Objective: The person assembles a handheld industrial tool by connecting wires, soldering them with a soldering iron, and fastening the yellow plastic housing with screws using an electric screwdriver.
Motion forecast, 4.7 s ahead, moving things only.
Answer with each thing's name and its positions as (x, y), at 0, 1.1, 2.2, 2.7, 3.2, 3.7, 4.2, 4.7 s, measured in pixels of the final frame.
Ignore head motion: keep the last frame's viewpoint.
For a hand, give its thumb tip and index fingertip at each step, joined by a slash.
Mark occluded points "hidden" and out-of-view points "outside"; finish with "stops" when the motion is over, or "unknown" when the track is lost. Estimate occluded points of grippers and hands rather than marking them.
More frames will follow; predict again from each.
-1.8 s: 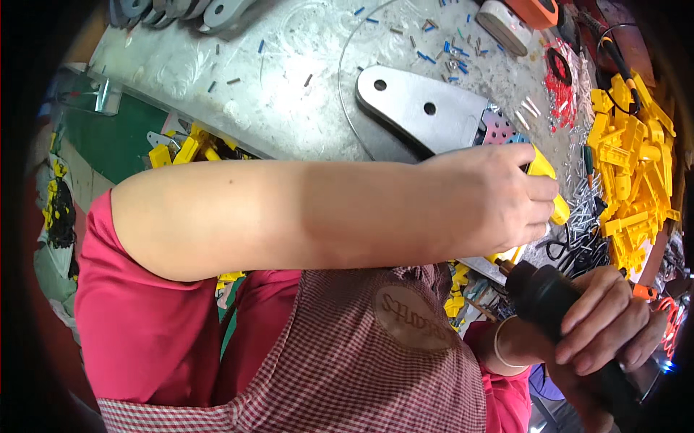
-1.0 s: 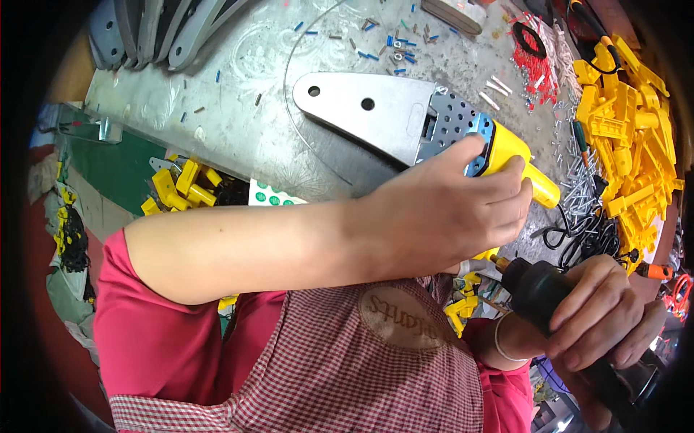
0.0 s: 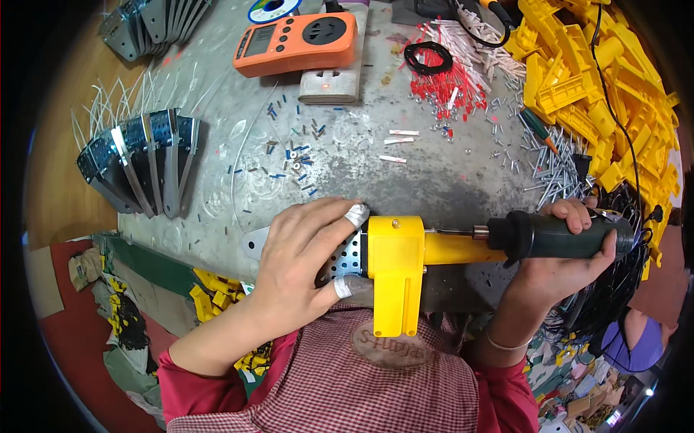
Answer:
yellow pipe welding tool with cord: (385, 247) (408, 254) (417, 248) (429, 248) (421, 253) (419, 258) (405, 257) (420, 259)
dark electric screwdriver: (553, 236) (556, 281) (549, 276) (555, 277) (552, 283) (554, 289) (569, 281) (561, 256)
left hand: (365, 282)/(358, 214) (396, 283)/(389, 227) (428, 138)/(427, 132) (381, 287)/(376, 276) (385, 280)/(380, 264) (370, 287)/(385, 277) (456, 172)/(457, 161) (374, 259)/(366, 252)
right hand: (615, 238)/(598, 203) (608, 288)/(598, 258) (600, 287)/(593, 254) (604, 290)/(596, 259) (608, 290)/(597, 261) (608, 298)/(599, 269) (627, 295)/(620, 249) (619, 260)/(605, 226)

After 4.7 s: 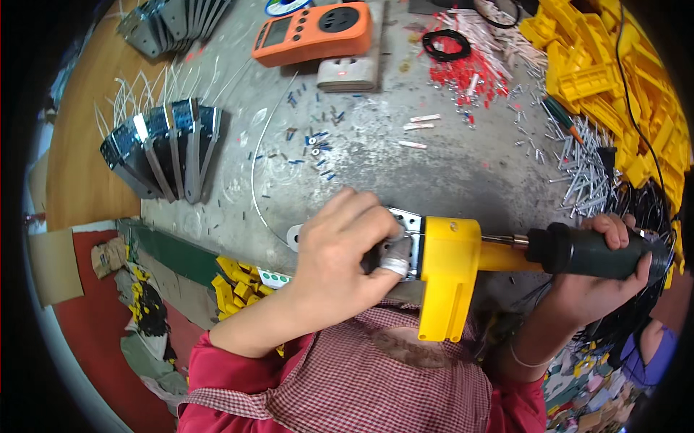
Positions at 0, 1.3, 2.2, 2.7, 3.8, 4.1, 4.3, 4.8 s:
yellow pipe welding tool with cord: (440, 249) (430, 252) (391, 278) (406, 238) (270, 164) stops
dark electric screwdriver: (588, 251) (593, 248) (663, 266) stops
metal heating plate with white wires: hidden hidden hidden hidden (134, 172) (296, 214) (386, 229) (405, 240)
black gasket ring: (446, 44) (446, 44) (446, 44) (446, 44) (446, 44) (446, 44) (447, 49) (448, 29)
left hand: (391, 245)/(382, 237) (390, 239)/(399, 217) (348, 301)/(335, 279) (334, 270)/(339, 223) (141, 179)/(122, 169) (289, 245)/(268, 227) (369, 281)/(381, 260) (417, 260)/(427, 179)
right hand: (646, 258)/(632, 219) (649, 243)/(624, 208) (602, 170)/(611, 170) (649, 132)/(649, 130) unknown

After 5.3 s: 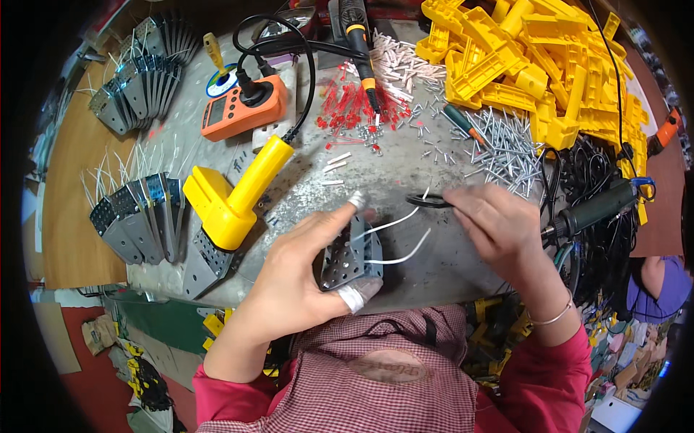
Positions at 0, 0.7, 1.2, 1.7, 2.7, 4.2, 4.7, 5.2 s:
metal heating plate with white wires: (345, 260) (312, 254) (358, 230) (358, 230) (358, 230) (358, 230) (351, 263) (343, 260)
black gasket ring: (429, 200) (409, 214) (391, 226) (391, 226) hidden hidden (394, 258) (393, 253)
yellow plastic housing half: hidden (506, 66) (359, 271) (308, 216) (372, 207) (444, 212) (422, 240) (423, 236)
long silver screws: hidden hidden hidden (483, 158) (460, 219) (397, 224) hidden hidden
left hand: (368, 294)/(357, 215) (397, 280)/(402, 227) (345, 293)/(368, 241) (303, 263)/(330, 194) (391, 270)/(369, 198) (399, 263)/(373, 174) (394, 291)/(382, 222) (394, 284)/(385, 205)
right hand: (463, 212)/(451, 193) (493, 90)/(476, 64) (495, 261)/(487, 180) (489, 191)/(486, 184) (476, 211)/(472, 184) (495, 231)/(474, 179) (458, 269)/(444, 226) (453, 280)/(451, 237)

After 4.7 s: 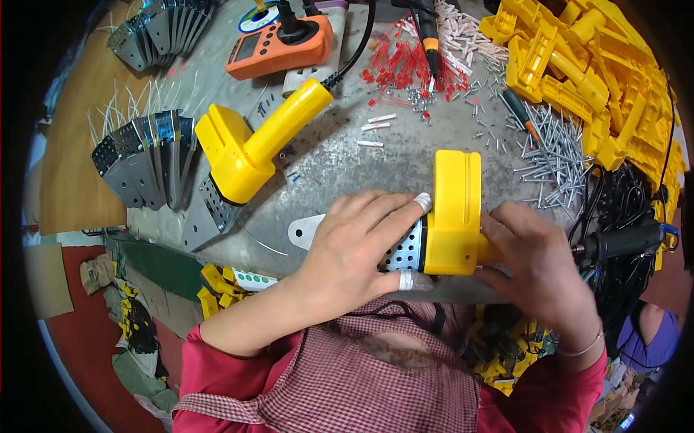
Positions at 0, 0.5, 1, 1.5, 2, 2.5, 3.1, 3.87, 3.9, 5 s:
dark electric screwdriver: (622, 240) (622, 240) (622, 240) (631, 243) (596, 235) (584, 238) (585, 255) (584, 252) (583, 251) (585, 247)
metal heating plate with white wires: (374, 240) (367, 236) (330, 226) (330, 230) (330, 226) (335, 226) (385, 250) (385, 250) (385, 250) (378, 249)
black gasket ring: (424, 244) (426, 239) hidden hidden hidden hidden hidden (440, 254) (440, 254) (434, 254)
yellow plastic housing half: (455, 229) (461, 226) (442, 216) (449, 228) (443, 232) (440, 234) (473, 244) (473, 244) (473, 244) (467, 240)
left hand: (414, 280)/(419, 201) (417, 272)/(428, 183) (398, 275)/(472, 255) (410, 279)/(474, 232) (404, 273)/(474, 210) (406, 274)/(476, 207) (451, 230)/(474, 145) (362, 171)/(404, 130) (364, 168)/(399, 133) (409, 244)/(413, 225)
right hand: (487, 270)/(484, 219) (480, 281)/(490, 234) (440, 276)/(466, 240) (616, 233)/(640, 249) (647, 231)/(628, 188) (634, 240)/(619, 211) (628, 254)/(618, 217) (626, 252)/(618, 217) (626, 253)/(619, 217) (631, 243)/(618, 219)

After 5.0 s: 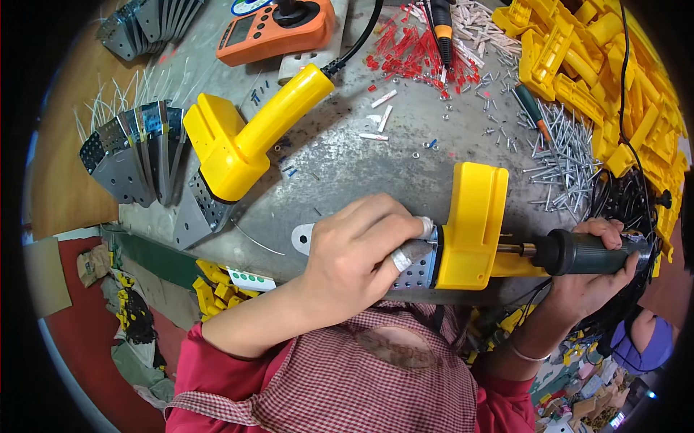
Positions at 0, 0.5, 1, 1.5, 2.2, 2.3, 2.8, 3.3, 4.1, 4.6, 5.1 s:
dark electric screwdriver: (589, 253) (586, 252) (585, 290) (577, 290) (576, 291) (573, 292) (579, 295) (576, 291) (574, 286) (573, 289) (571, 291)
metal heating plate with white wires: (380, 251) (375, 252) (377, 250) (373, 251) (370, 248) (369, 249) (373, 253) (370, 228) (369, 227) (365, 225) (364, 231)
black gasket ring: (438, 258) (439, 260) (431, 258) (429, 260) (425, 254) (423, 257) (433, 254) (435, 250) (435, 249) (429, 249) (428, 253)
yellow plastic housing half: (473, 244) (470, 246) (466, 243) (464, 244) (462, 240) (459, 242) (464, 244) (468, 240) (468, 238) (462, 238) (463, 241)
left hand: (412, 246)/(417, 227) (409, 257)/(418, 244) (416, 283)/(435, 229) (419, 281)/(432, 229) (420, 281)/(424, 225) (420, 284)/(423, 227) (405, 173)/(413, 157) (402, 289)/(392, 280) (400, 278)/(409, 262) (407, 277)/(404, 264) (399, 281)/(401, 269)
right hand: (634, 254)/(622, 228) (633, 248)/(619, 226) (633, 297)/(627, 266) (625, 299)/(619, 270) (626, 301)/(620, 269) (622, 300)/(616, 270) (623, 300)/(618, 263) (623, 298)/(616, 269) (624, 292)/(619, 261) (623, 297)/(616, 266) (624, 297)/(615, 270)

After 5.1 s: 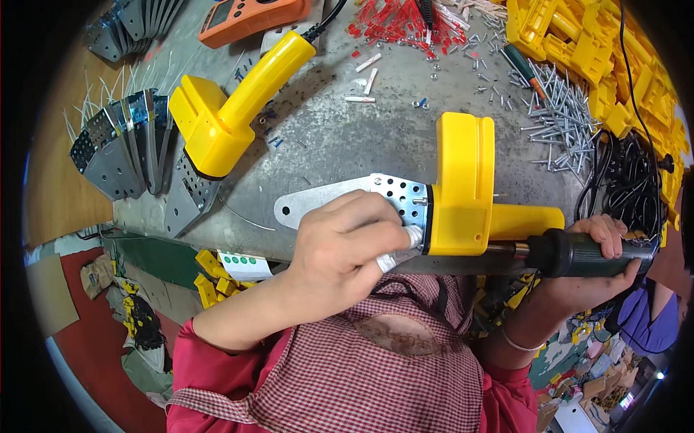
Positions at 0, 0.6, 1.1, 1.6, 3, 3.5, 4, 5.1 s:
yellow pipe welding tool with cord: (217, 149) (217, 149) (217, 149) (217, 149) (217, 149) (211, 121) (255, 295) hidden
dark electric screwdriver: (583, 254) (629, 184) stops
metal heating plate with white wires: (358, 200) (385, 206) (407, 175) (345, 192) (345, 192) (345, 192) (345, 192) (347, 186)
black gasket ring: (428, 220) (444, 206) (477, 175) (421, 188) (421, 188) (421, 188) hidden hidden
yellow plastic housing half: (464, 206) (475, 190) (494, 192) (470, 212) (470, 212) (470, 212) (470, 212) (461, 183)
sheet of green stickers: (245, 265) (245, 265) (269, 255) (287, 248) (241, 262) stops
left hand: (399, 249)/(400, 235) (389, 242)/(399, 191) (248, 224)/(224, 203) (288, 279)/(288, 251) (219, 259)/(191, 240) (258, 152)/(234, 86) (289, 300)/(279, 271) (164, 279)/(153, 266)
right hand: (637, 260)/(626, 231) (643, 226)/(640, 208) (565, 159)/(570, 150) (282, 270)/(272, 258) (234, 91)/(244, 83) outside (315, 296)/(309, 188) (391, 318)/(396, 285)

